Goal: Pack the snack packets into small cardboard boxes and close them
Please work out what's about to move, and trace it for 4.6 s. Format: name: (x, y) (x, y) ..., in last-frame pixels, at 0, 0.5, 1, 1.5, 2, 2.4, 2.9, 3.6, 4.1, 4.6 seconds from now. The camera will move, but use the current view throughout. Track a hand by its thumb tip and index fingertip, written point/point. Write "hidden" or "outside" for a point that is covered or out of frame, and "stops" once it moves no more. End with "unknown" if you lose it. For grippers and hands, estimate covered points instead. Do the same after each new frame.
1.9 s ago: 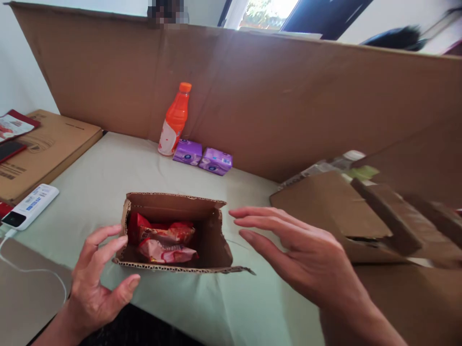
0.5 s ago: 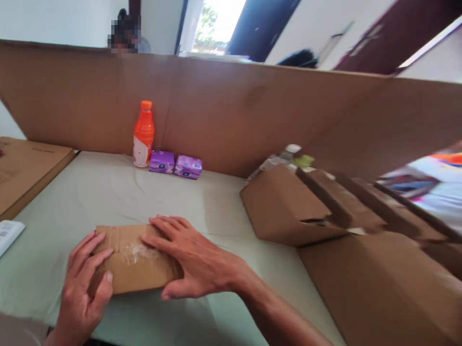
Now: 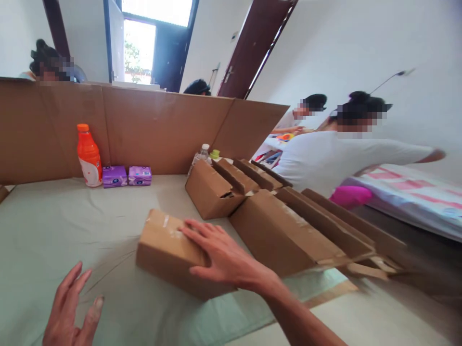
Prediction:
small taped cardboard box: (177, 252) (234, 236) (236, 235) (248, 242) stops
left hand: (95, 297)/(93, 272) (106, 303)/(109, 286) (106, 306)/(109, 292) (104, 305)/(108, 292) (103, 300)/(109, 287) (118, 300)/(122, 280) (117, 299)/(121, 280) (110, 291)/(111, 278) stops
right hand: (193, 270)/(179, 232) (243, 231)/(254, 217) (245, 229)/(257, 219) (194, 250)/(191, 240) (147, 288)/(140, 264) (145, 313)/(134, 284) (144, 313)/(135, 282) (141, 335)/(134, 297) stops

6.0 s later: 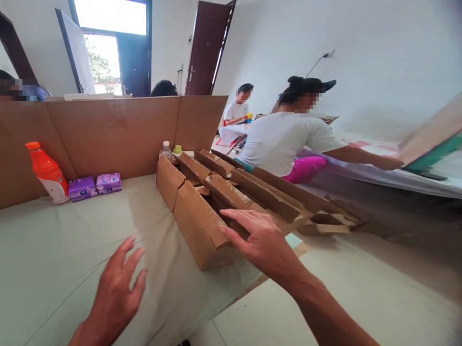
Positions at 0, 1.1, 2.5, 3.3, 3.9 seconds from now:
small taped cardboard box: (202, 226) (203, 221) (195, 217) (162, 237) (162, 237)
red and white snack packets: hidden (201, 207) (211, 198) (69, 233) (65, 208)
left hand: (140, 267)/(145, 250) (189, 239)/(204, 235) (197, 236)/(207, 233) (94, 260)/(97, 254) (94, 263)/(99, 256)
right hand: (222, 224)/(218, 213) (204, 219)/(207, 220) (218, 202)/(223, 211) (98, 223)/(109, 226) (87, 196)/(89, 197)

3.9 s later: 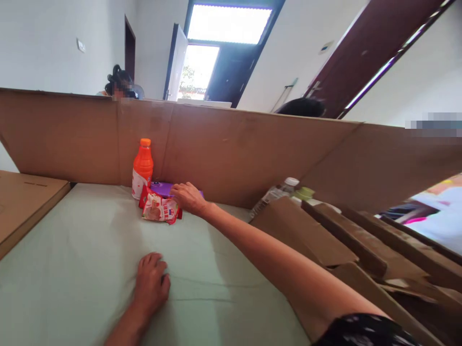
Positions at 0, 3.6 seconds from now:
small taped cardboard box: (343, 293) (154, 319)
left hand: (161, 276)/(168, 271) outside
right hand: (174, 198)/(173, 200) outside/(171, 320)

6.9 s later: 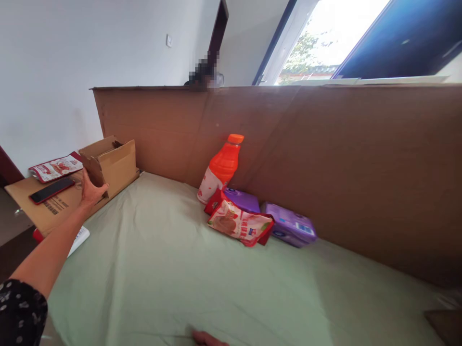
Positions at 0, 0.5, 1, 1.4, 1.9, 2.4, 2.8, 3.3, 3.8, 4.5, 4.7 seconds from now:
small taped cardboard box: (112, 167) (118, 159) (149, 174) stops
small cardboard box with torn flap: (448, 325) (448, 325) (448, 325) (448, 325) outside outside outside outside outside outside outside
left hand: (107, 185)/(88, 166) (113, 176)/(93, 161) (130, 220)/(125, 203) (209, 298)/(216, 283) (212, 308)/(221, 292) (214, 310)/(221, 294) (208, 302)/(215, 281) (208, 315)/(217, 284) (222, 332)/(223, 286) outside/(255, 308) outside/(256, 315)

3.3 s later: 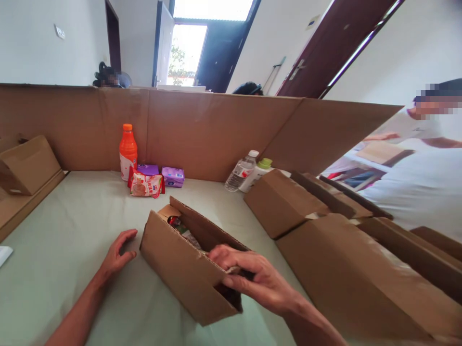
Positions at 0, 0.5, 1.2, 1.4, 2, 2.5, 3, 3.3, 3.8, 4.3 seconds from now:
small cardboard box with torn flap: (191, 261) (191, 273) (191, 272) (191, 273) (192, 271) (192, 272) (194, 270) (193, 270) stops
left hand: (133, 253)/(138, 233) (137, 254)/(140, 232) (148, 265)/(153, 232) (146, 267)/(153, 234) (145, 263)/(152, 233) (146, 264)/(151, 237) (146, 262)/(147, 231) (145, 261)/(140, 226) (145, 260)/(143, 229) (153, 256)/(146, 224)
right hand: (228, 278)/(223, 280) (221, 305)/(217, 308) (222, 310)/(217, 311) (224, 312)/(218, 311) (220, 300)/(215, 302) (238, 287)/(217, 292) (194, 281)/(185, 272) (195, 270)/(189, 274) (194, 268)/(188, 271) (192, 271)/(187, 277)

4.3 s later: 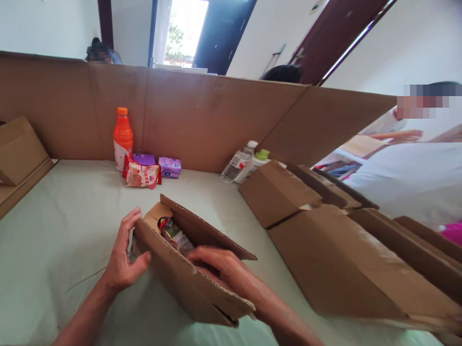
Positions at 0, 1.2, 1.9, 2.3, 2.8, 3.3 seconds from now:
small cardboard box with torn flap: (189, 261) (189, 275) (195, 272) (192, 275) (192, 275) (194, 279)
red and clear rice cracker packets: (178, 238) (172, 258) (178, 255) (175, 259) (181, 261) (191, 252)
left hand: (150, 251)/(142, 217) (133, 261)/(138, 255) (129, 257)/(130, 247) (139, 291)/(133, 221) (138, 298)/(135, 224) (137, 300)/(136, 230)
right hand: (191, 264)/(185, 270) (185, 264)/(184, 278) (200, 257)/(187, 264) (201, 268)/(186, 274) (209, 264)/(195, 268) (234, 252)/(216, 251)

